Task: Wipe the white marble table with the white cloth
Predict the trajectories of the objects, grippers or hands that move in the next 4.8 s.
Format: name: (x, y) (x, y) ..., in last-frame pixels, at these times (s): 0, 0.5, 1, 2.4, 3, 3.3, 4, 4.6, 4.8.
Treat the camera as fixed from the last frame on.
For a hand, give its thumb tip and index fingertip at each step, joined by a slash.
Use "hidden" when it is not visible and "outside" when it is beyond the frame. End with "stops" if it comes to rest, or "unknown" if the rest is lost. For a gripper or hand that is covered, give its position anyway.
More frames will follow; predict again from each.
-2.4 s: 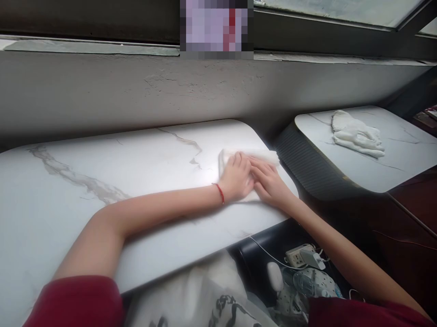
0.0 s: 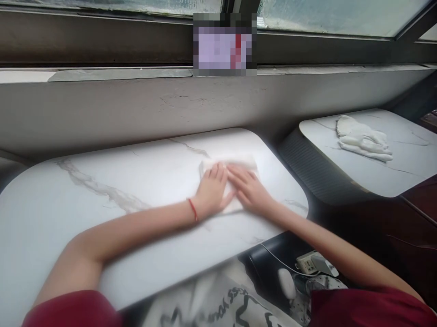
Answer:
folded white cloth: (229, 183) (203, 187) (180, 156) (176, 243) (133, 193) (102, 179) (89, 180) (94, 275) (45, 307)
left hand: (234, 192)/(224, 171) (208, 194)/(199, 171) (180, 160)/(175, 145) (169, 264)/(168, 227) (123, 195)/(128, 178) (92, 186)/(97, 171) (78, 185)/(82, 172) (78, 287)/(79, 256) outside/(24, 291)
right hand: (236, 189)/(222, 172) (209, 192)/(195, 175) (185, 158)/(174, 149) (175, 267)/(158, 243) (128, 203)/(124, 184) (98, 189)/(95, 178) (85, 187)/(78, 176) (90, 297)/(72, 270) outside/(24, 309)

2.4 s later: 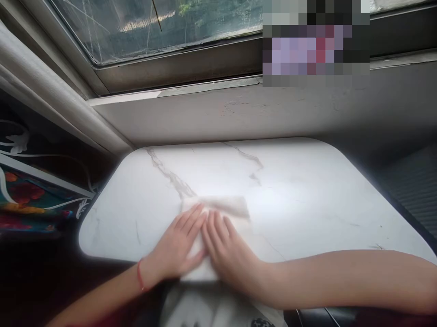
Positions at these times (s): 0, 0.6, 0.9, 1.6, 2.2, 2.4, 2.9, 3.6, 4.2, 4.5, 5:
folded white cloth: (213, 232) (187, 178) (169, 163) (161, 162) (153, 227) (128, 233) (130, 180) (160, 154) (168, 208) (164, 234) (177, 179)
left hand: (203, 246)/(210, 212) (180, 177)/(186, 166) (162, 166)/(167, 157) (155, 163)/(158, 156) (144, 230)/(148, 210) (118, 241)/(122, 218) (124, 182)/(129, 172) (153, 154)/(156, 148) (158, 211)/(161, 194) (153, 238)/(159, 212) (171, 176)/(173, 164)
right hand: (208, 252)/(198, 224) (182, 185)/(182, 170) (165, 170)/(165, 161) (158, 166)/(156, 158) (148, 240)/(143, 217) (121, 253)/(120, 228) (123, 189)/(124, 178) (157, 159)/(154, 151) (159, 225)/(158, 202) (151, 260)/(154, 227) (169, 188)/(170, 171)

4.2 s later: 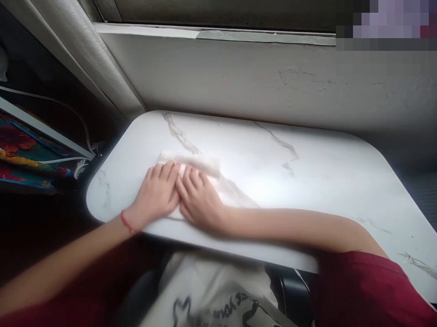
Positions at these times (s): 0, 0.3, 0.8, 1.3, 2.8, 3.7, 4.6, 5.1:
folded white cloth: (188, 183) (184, 209) (198, 152) (214, 126) (220, 206) (247, 130) (246, 130) (264, 162)
left hand: (178, 185)/(181, 167) (173, 212)/(182, 186) (192, 149)/(194, 135) (214, 119)/(208, 115) (211, 210)/(214, 183) (250, 131)/(247, 119) (249, 131)/(246, 117) (256, 163)/(255, 148)
right hand: (178, 200)/(178, 175) (169, 233)/(173, 201) (190, 161)/(191, 143) (212, 130)/(208, 119) (211, 228)/(211, 199) (245, 137)/(238, 124) (248, 137)/(239, 123) (256, 173)/(250, 153)

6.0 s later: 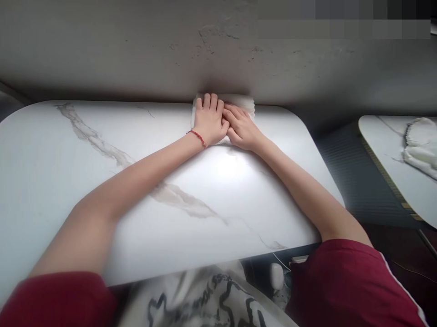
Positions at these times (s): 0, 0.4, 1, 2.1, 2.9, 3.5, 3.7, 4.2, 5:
folded white cloth: (223, 118) (224, 118) (251, 160) (287, 124) (284, 133) (272, 185) (250, 149) (232, 119) (265, 226)
left hand: (226, 117)/(222, 103) (221, 118)/(216, 109) (250, 166)/(243, 144) (289, 132)/(284, 114) (283, 142)/(280, 122) (265, 196)/(262, 170) (247, 158)/(242, 136) (227, 125)/(227, 109) (253, 249)/(266, 230)
right hand: (224, 125)/(214, 110) (225, 127)/(215, 110) (255, 173)/(243, 149) (289, 127)/(278, 115) (288, 139)/(277, 126) (274, 191)/(264, 173) (250, 154)/(243, 142) (227, 113)/(221, 108) (268, 242)/(263, 216)

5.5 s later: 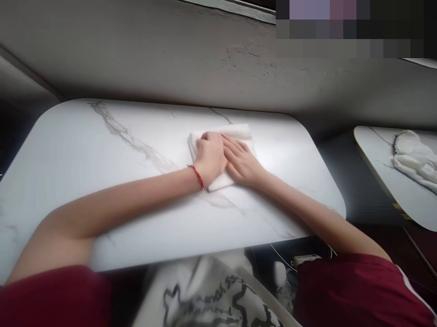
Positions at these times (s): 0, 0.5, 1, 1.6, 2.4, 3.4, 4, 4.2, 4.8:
folded white cloth: (221, 154) (202, 119) (201, 119) (196, 211) (145, 123) (138, 120) (67, 229) (46, 217) (124, 123)
left hand: (222, 154)/(216, 142) (202, 118)/(199, 107) (198, 119)/(196, 103) (188, 218)/(189, 186) (139, 123)/(136, 103) (131, 120)/(130, 101) (51, 236)/(30, 200) (30, 224)/(18, 180) (115, 121)/(114, 103)
right hand: (225, 160)/(212, 141) (201, 122)/(192, 109) (201, 123)/(192, 110) (190, 231)/(179, 206) (136, 129)/(128, 116) (133, 129)/(124, 112) (51, 261)/(35, 224) (28, 249)/(17, 211) (114, 132)/(109, 114)

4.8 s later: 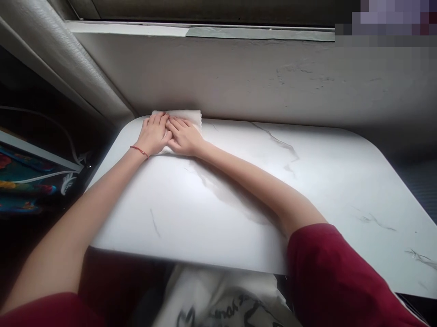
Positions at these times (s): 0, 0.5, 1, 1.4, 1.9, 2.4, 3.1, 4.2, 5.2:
folded white cloth: (175, 132) (178, 125) (198, 185) (216, 191) (243, 132) (242, 131) (248, 163) (271, 164) (292, 140)
left hand: (170, 130)/(170, 116) (174, 123)/(175, 111) (187, 188)/(189, 167) (206, 189)/(210, 168) (237, 132)/(236, 121) (239, 129)/(237, 122) (245, 162)/(244, 147) (349, 296)/(373, 279) (288, 140)/(286, 125)
right hand: (168, 139)/(166, 124) (175, 130)/(170, 121) (187, 200)/(183, 172) (209, 206)/(200, 180) (239, 140)/(231, 127) (239, 138)/(232, 125) (249, 171)/(238, 152) (272, 174)/(259, 153) (297, 147)/(285, 129)

